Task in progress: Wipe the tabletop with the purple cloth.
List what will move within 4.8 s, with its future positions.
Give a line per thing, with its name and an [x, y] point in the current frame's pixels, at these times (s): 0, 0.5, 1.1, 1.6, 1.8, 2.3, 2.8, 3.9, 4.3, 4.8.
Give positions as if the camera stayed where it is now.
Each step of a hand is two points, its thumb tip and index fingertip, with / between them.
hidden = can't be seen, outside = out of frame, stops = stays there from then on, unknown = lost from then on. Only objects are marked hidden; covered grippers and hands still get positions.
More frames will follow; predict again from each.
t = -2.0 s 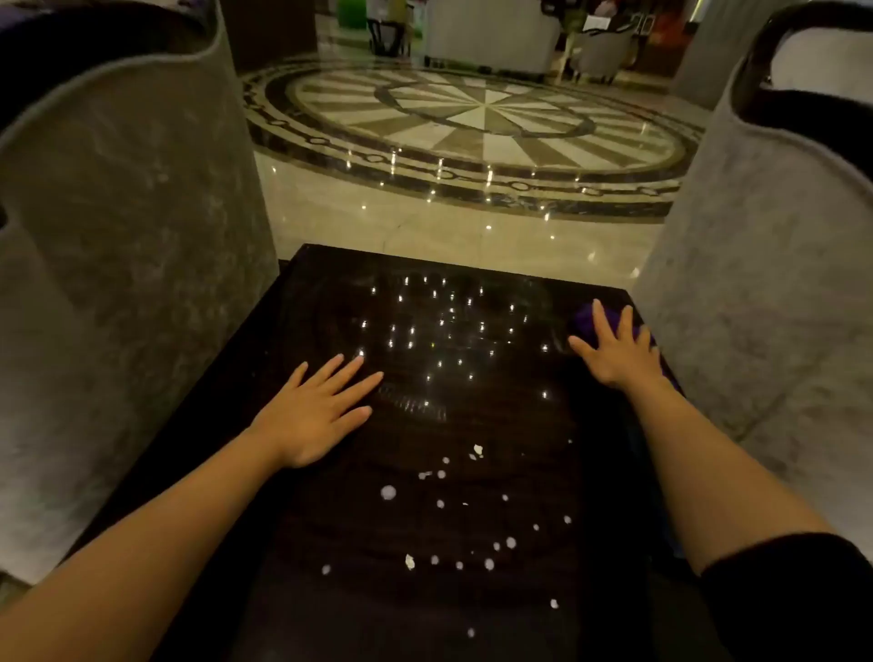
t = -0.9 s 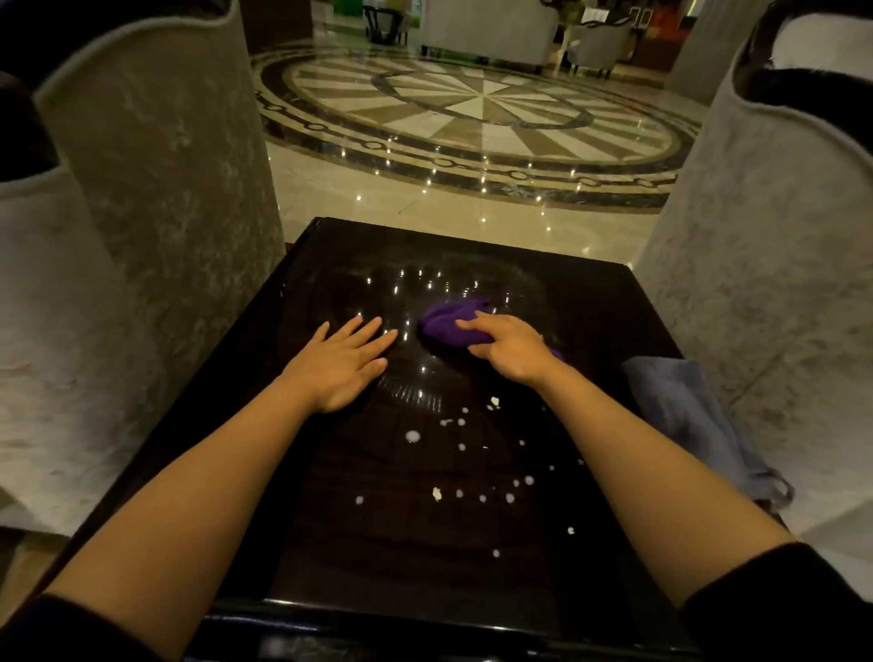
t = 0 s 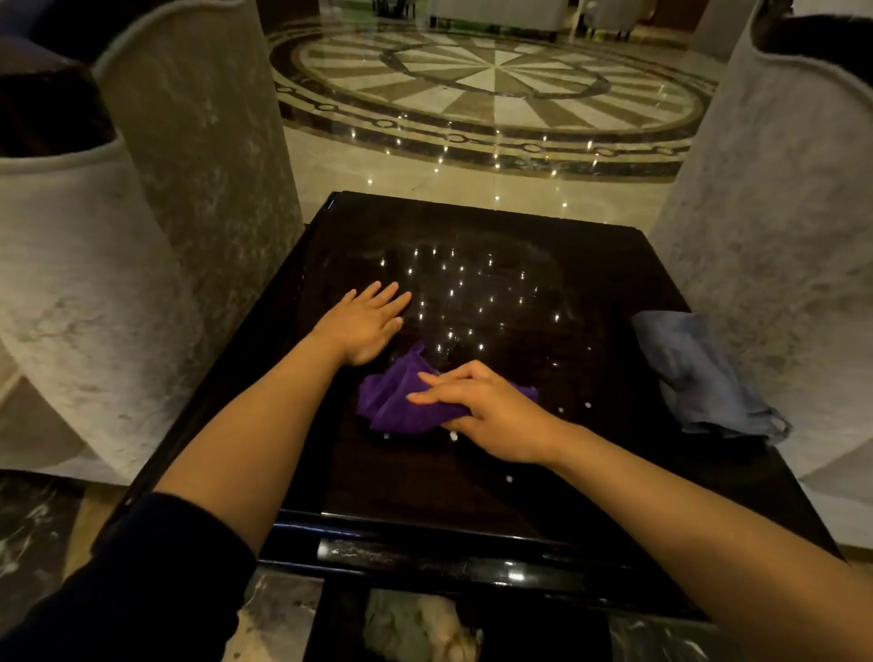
purple cloth: [416, 396] [408, 527] [497, 469] [558, 306] [553, 320] [547, 325] [519, 381] [475, 566] [503, 523] [574, 277]
left hand: [399, 317]/[405, 288] [399, 317]/[400, 291] [402, 328]/[401, 299] [399, 327]/[400, 299] [400, 329]/[401, 301] [401, 329]/[399, 301] [400, 330]/[399, 302] [393, 366]/[388, 333] [393, 371]/[393, 336] [426, 324]/[427, 297]
right hand: [435, 423]/[403, 392] [435, 540]/[383, 515] [534, 461]/[507, 419] [577, 305]/[557, 287] [566, 333]/[552, 315] [555, 324]/[549, 309] [523, 380]/[512, 357] [482, 611]/[467, 526] [514, 550]/[498, 485] [572, 280]/[584, 241]

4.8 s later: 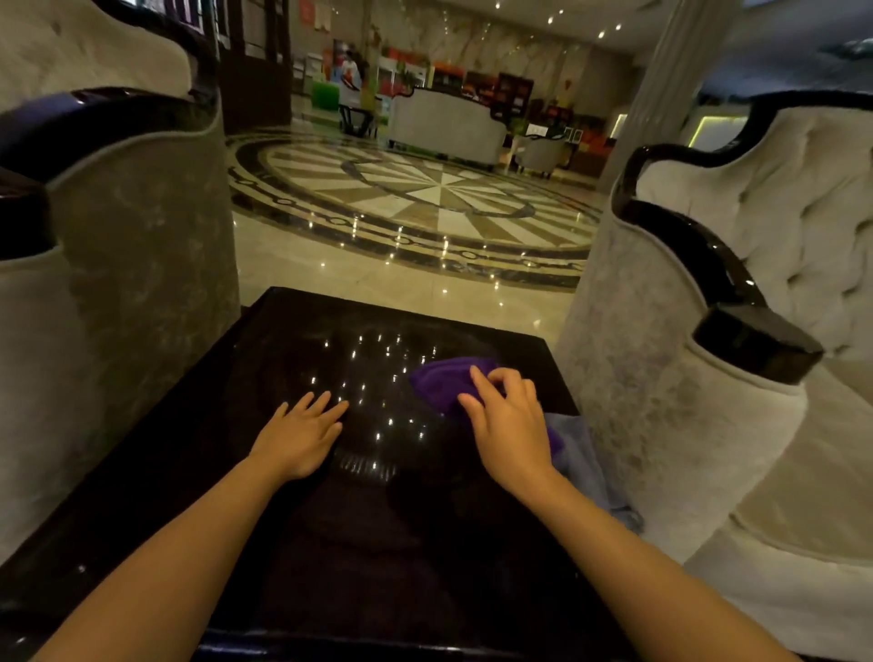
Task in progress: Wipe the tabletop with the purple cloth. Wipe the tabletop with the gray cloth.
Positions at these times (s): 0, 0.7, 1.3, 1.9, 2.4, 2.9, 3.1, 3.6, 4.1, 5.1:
purple cloth: [464, 389] [537, 368] [529, 363] [540, 387] stops
gray cloth: [589, 467] [589, 467] [589, 467] [589, 467] [589, 467] [561, 466] [553, 468] [508, 489] [454, 577] [467, 388]
left hand: [338, 422]/[344, 396] [340, 420]/[348, 392] [341, 419]/[348, 391] [340, 421]/[347, 394] [337, 419]/[344, 393] [336, 420]/[343, 395] [336, 423]/[343, 397] [327, 434]/[337, 409] [318, 451]/[328, 422] [295, 454]/[306, 422]
right hand: [462, 391]/[474, 358] [524, 359]/[542, 360] [511, 364]/[533, 352] [516, 416]/[534, 384] [538, 448]/[547, 416] [538, 446]/[542, 419] [525, 443]/[528, 416] [466, 472]/[458, 436] [399, 582]/[374, 535] [445, 377]/[436, 340]

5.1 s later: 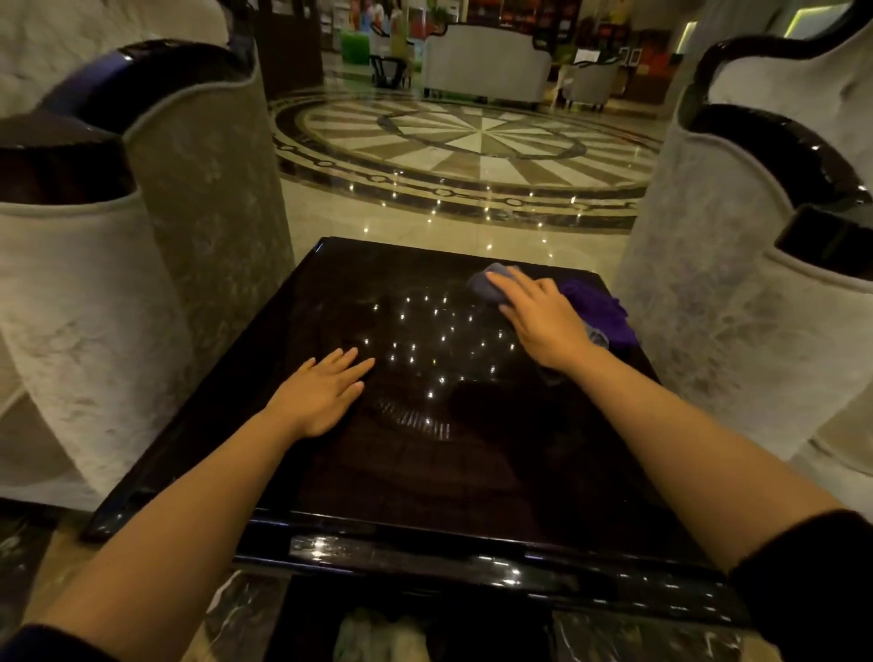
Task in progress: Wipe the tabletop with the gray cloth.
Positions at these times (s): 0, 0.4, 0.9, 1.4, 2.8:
gray cloth: [525, 307] [500, 331] [456, 369] [420, 484] [642, 393]
right hand: [501, 303]/[491, 267] [489, 321]/[487, 300] [429, 362]/[413, 342] [386, 477]/[354, 450] [595, 362]/[609, 336]

